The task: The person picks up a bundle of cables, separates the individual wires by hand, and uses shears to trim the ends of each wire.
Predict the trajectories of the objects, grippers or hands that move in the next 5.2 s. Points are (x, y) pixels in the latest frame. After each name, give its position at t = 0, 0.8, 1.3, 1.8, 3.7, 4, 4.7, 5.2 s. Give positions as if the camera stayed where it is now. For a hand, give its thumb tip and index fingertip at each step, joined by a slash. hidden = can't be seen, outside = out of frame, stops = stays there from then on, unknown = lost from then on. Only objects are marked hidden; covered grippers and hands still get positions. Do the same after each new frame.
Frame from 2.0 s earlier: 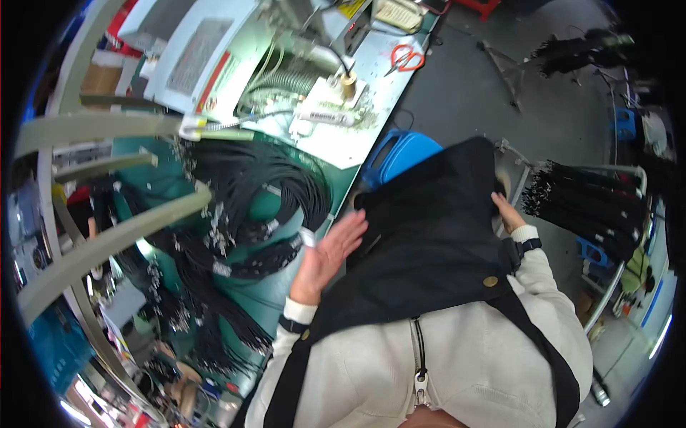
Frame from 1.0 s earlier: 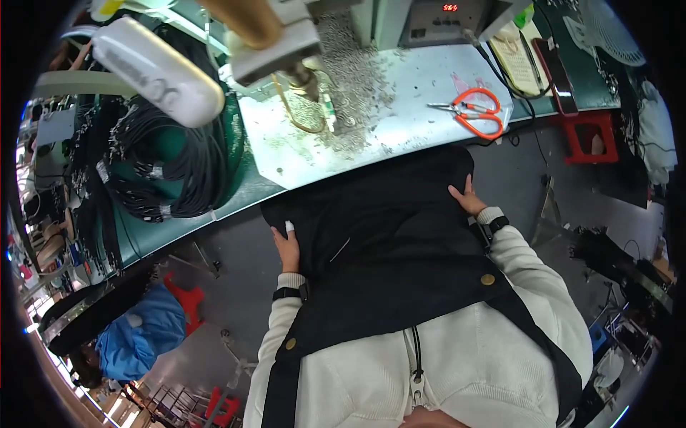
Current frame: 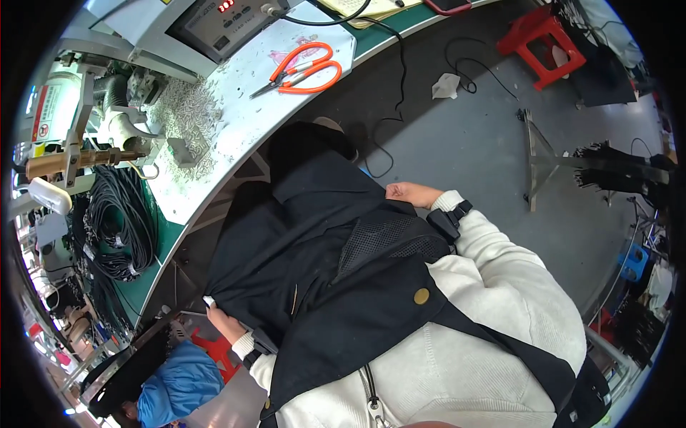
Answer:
left hand: (212, 297)/(214, 290) (145, 313)/(144, 310) (163, 223)/(137, 221) (173, 250)/(145, 250) unknown
right hand: (386, 202)/(393, 203) (460, 179)/(465, 180) (490, 47)/(484, 45) unknown

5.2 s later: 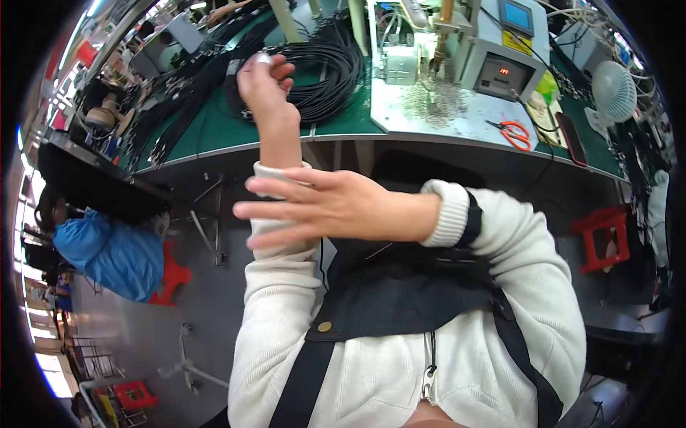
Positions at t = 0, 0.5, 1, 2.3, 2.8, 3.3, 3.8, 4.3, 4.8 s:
bundle of black cables with metal connectors: (338, 77) (338, 77) (338, 77) (269, 86) (198, 127) (294, 141) (315, 128) (323, 140) (337, 136)
left hand: (260, 58)/(263, 53) (302, 60)/(295, 55) (344, 95)/(329, 83) (246, 62)/(262, 62) (172, 92)/(182, 83) (293, 108)/(299, 98) (305, 133)/(306, 118) (330, 133)/(339, 130) (356, 123)/(365, 119)
right hand: (300, 221)/(261, 240) (297, 229)/(242, 229) (363, 219)/(325, 185) (304, 129)/(299, 98) (296, 128)/(296, 102) (303, 163)/(298, 171) (334, 141)/(327, 145) (347, 137)/(336, 140) (349, 147)/(341, 150)

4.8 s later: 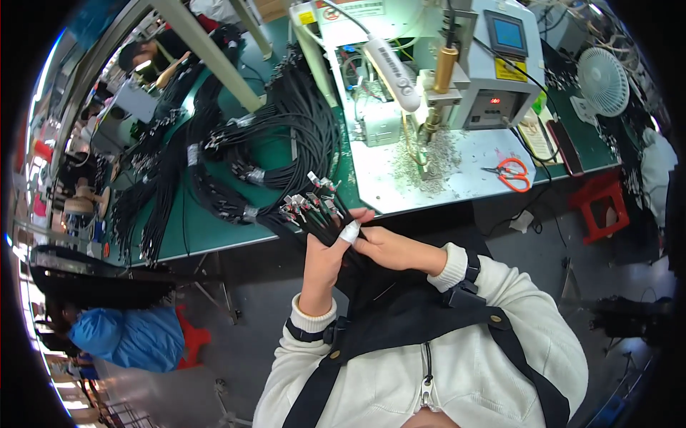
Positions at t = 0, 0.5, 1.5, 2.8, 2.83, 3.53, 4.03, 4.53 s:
orange-handled shears: (509, 173) (509, 173) (520, 216) (443, 222) (446, 225) (436, 234) (437, 231) (418, 235)
bundle of black cables with metal connectors: (332, 230) (362, 227) (401, 215) (384, 239) (384, 238) (381, 233) (375, 228) (376, 223)
left hand: (352, 223)/(359, 209) (370, 221)/(376, 213) (421, 216)/(424, 208) (401, 230)/(400, 218) (398, 229)/(398, 216) (403, 231)/(397, 219) (397, 224)/(393, 216) (398, 222)/(393, 213)
right hand: (348, 242)/(339, 238) (504, 184)/(497, 185) (494, 214)/(486, 195) (420, 214)/(416, 205) (421, 214)/(419, 204) (417, 224)/(419, 217) (416, 235)/(430, 228) (403, 243)/(428, 242)

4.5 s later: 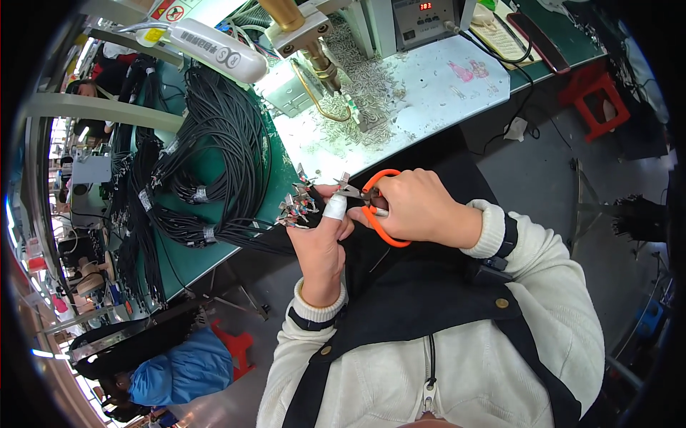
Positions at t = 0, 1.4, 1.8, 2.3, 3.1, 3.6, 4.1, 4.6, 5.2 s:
orange-handled shears: (377, 201) (366, 109) (365, 111) (385, 119) (395, 154) (393, 178) (401, 157) (403, 155) (398, 138)
bundle of black cables with metal connectors: (311, 214) (339, 176) (340, 176) (337, 184) (315, 196) (311, 193) (315, 190) (319, 190) (349, 199)
left hand: (341, 200)/(333, 190) (331, 125)/(332, 122) (331, 126)/(330, 123) (331, 140)/(341, 132) (339, 187)/(344, 174) (336, 184)/(340, 175) (338, 184)/(350, 177) (340, 185)/(352, 178) (371, 188)/(373, 176)
right hand: (359, 218)/(392, 204) (350, 110)/(359, 119) (352, 113)/(359, 118) (361, 121)/(366, 128) (364, 153)/(370, 167) (375, 182)/(391, 163) (401, 155)/(412, 132) (410, 143)/(422, 134) (366, 151)/(360, 158)

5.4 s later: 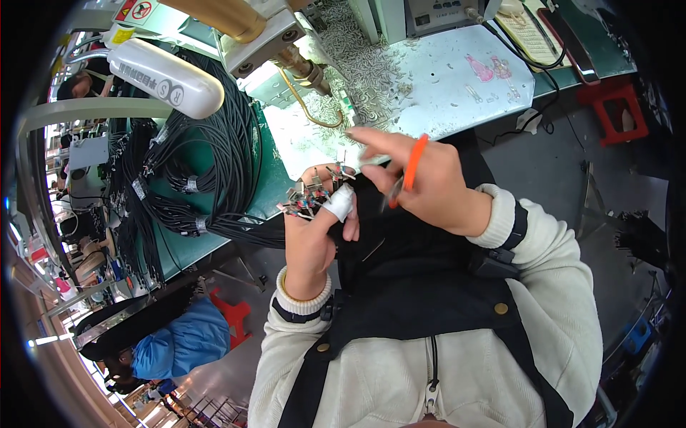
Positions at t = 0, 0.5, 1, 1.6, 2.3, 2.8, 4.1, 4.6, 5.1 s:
orange-handled shears: (406, 177) (418, 198) (383, 180) (393, 193) (393, 140) (368, 102) (387, 145) (410, 188) (406, 171)
bundle of black cables with metal connectors: (322, 205) (319, 207) (323, 206) (309, 200) (320, 155) (328, 179) (328, 191) (323, 197) (326, 200)
left hand: (346, 196)/(351, 179) (342, 196)/(346, 179) (357, 186)/(346, 172) (342, 182)/(335, 171) (335, 130)/(337, 125) (325, 119)/(327, 119) (349, 177)/(356, 167) (349, 195)/(350, 172) (357, 185)/(346, 172)
right hand: (366, 163)/(357, 142) (375, 182)/(369, 168) (370, 176)/(369, 164) (369, 201)/(393, 187) (368, 144)/(384, 147) (350, 108)/(358, 112) (356, 164)/(361, 154) (376, 175)/(365, 164) (367, 170)/(368, 167)

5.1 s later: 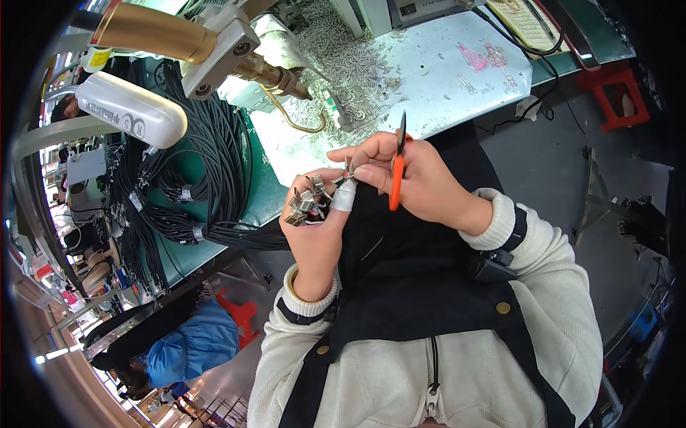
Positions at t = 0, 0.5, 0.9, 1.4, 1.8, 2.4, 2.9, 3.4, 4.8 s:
orange-handled shears: (398, 171) (374, 193) (384, 175) (353, 100) (353, 102) (383, 116) (375, 158) (389, 205) (371, 190)
bundle of black cables with metal connectors: (316, 205) (300, 202) (304, 168) (318, 183) (320, 186) (315, 195) (318, 197) (302, 202) (295, 197)
left hand: (347, 188)/(335, 175) (328, 181)/(325, 174) (318, 146)/(318, 141) (310, 120)/(313, 120) (310, 123)/(311, 124) (321, 155)/(328, 147) (339, 189)/(344, 177) (336, 192)/(326, 175) (328, 174)/(321, 167)
right hand: (356, 172)/(357, 169) (356, 210)/(382, 193) (355, 177)/(373, 184) (333, 104)/(344, 110) (336, 107)/(345, 112) (353, 124)/(363, 127) (351, 151)/(356, 139) (362, 176)/(356, 163) (358, 206)/(386, 194)

